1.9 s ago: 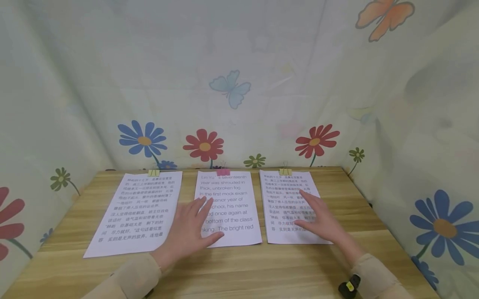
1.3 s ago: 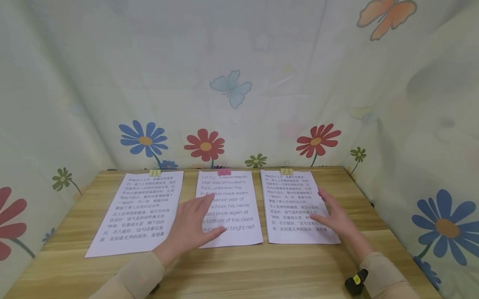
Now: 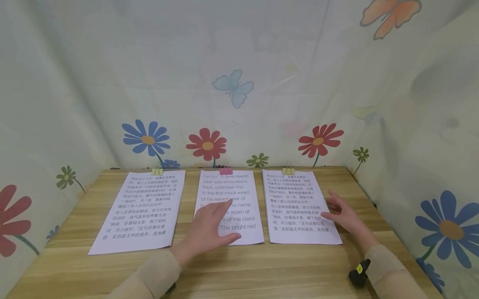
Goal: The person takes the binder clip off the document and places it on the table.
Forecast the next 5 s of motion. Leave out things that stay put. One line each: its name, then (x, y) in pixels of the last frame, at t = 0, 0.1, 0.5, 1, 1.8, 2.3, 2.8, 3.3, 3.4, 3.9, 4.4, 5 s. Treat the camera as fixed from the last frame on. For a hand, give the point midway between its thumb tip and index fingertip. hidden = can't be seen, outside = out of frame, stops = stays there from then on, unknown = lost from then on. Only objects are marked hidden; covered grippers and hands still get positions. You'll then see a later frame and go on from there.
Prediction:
white document with Chinese text: (296, 205) (296, 205) (296, 205) (296, 205) (296, 205) (296, 205) (296, 205) (298, 204) (299, 204) (302, 200) (304, 188) (291, 185)
yellow binder clip: (288, 171) (288, 171) (288, 171) (288, 171) (288, 171) (288, 171) (288, 171) (288, 170) (288, 170) (290, 164) (294, 145) (284, 136)
left hand: (232, 215) (233, 216) (238, 215) (245, 213) (252, 211) (259, 206) (264, 203) (266, 199) (266, 197) (265, 190) (262, 175) (257, 155)
right hand: (317, 200) (317, 200) (316, 202) (315, 203) (315, 205) (315, 205) (316, 204) (319, 202) (320, 201) (324, 198) (329, 190) (317, 189)

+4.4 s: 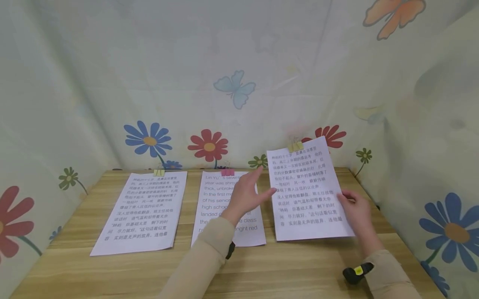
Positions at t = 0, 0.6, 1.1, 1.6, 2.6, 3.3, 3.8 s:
white document with Chinese text: (306, 189) (293, 187) (279, 188) (265, 191) (257, 191) stops
yellow binder clip: (296, 146) (285, 137) (271, 135) (258, 134) (253, 134) stops
left hand: (264, 176) (259, 156) (251, 139) (248, 127) stops
right hand: (332, 191) (320, 190) (305, 191) (294, 195) (286, 195) stops

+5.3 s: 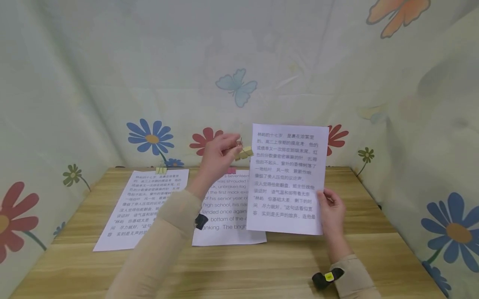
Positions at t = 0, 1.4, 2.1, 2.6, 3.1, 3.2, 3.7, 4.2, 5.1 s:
white document with Chinese text: (288, 179) (303, 181) (304, 183) (304, 183) (304, 184) (304, 184) (305, 184) (306, 188) (300, 200)
yellow binder clip: (244, 153) (243, 223) (244, 249) (247, 258) (252, 264) stops
left hand: (237, 141) (240, 210) (243, 234) (246, 242) (254, 250) (255, 250) (254, 246) (247, 237) (247, 232)
right hand: (311, 190) (328, 191) (328, 191) (329, 191) (329, 192) (329, 192) (330, 191) (330, 193) (324, 199)

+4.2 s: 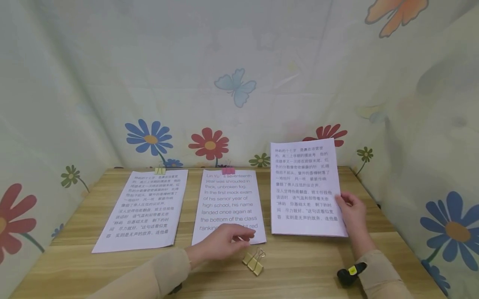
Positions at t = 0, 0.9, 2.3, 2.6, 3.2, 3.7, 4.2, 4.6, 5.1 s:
white document with Chinese text: (306, 187) (300, 199) (298, 204) stops
left hand: (248, 237) (248, 232) (245, 218) (241, 213) (232, 205) (227, 202) (226, 201) (225, 200) (224, 197)
right hand: (330, 192) (324, 198) (322, 197) (314, 191) (288, 192) (269, 198) (260, 200) (257, 201) (255, 203)

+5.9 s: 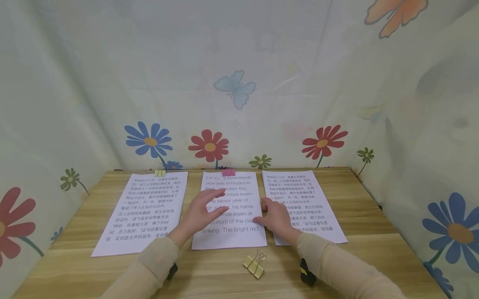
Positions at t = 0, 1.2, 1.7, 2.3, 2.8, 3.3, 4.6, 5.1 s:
white document with English text: (229, 208) (230, 209) (230, 210) (228, 210) (228, 209) (231, 204) (230, 193) (228, 192)
pink binder clip: (228, 173) (226, 172) (224, 173) (222, 173) (221, 172) (219, 162) (216, 143) (215, 141)
left hand: (223, 198) (225, 193) (223, 190) (218, 178) (216, 174) (210, 164) (206, 133) (208, 129)
right hand: (253, 207) (256, 202) (255, 201) (253, 205) (253, 205) (256, 201) (259, 194) (258, 194)

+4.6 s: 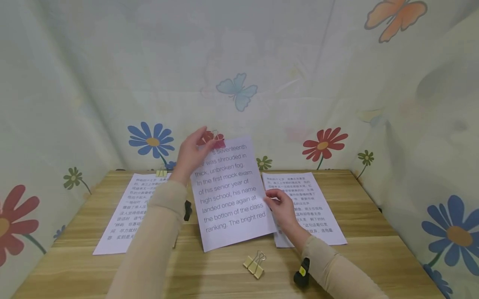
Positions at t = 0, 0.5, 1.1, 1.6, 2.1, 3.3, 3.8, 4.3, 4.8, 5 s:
white document with English text: (231, 194) (230, 192) (231, 190) (232, 190) (231, 191) (236, 184) (235, 186) (235, 189) (233, 191) (233, 193)
pink binder clip: (218, 144) (217, 142) (222, 140) (222, 140) (221, 140) (226, 155) (232, 194) (234, 229) (234, 253) (235, 257)
left hand: (208, 134) (210, 129) (216, 128) (216, 128) (215, 128) (217, 143) (227, 182) (230, 215) (232, 236) (232, 241)

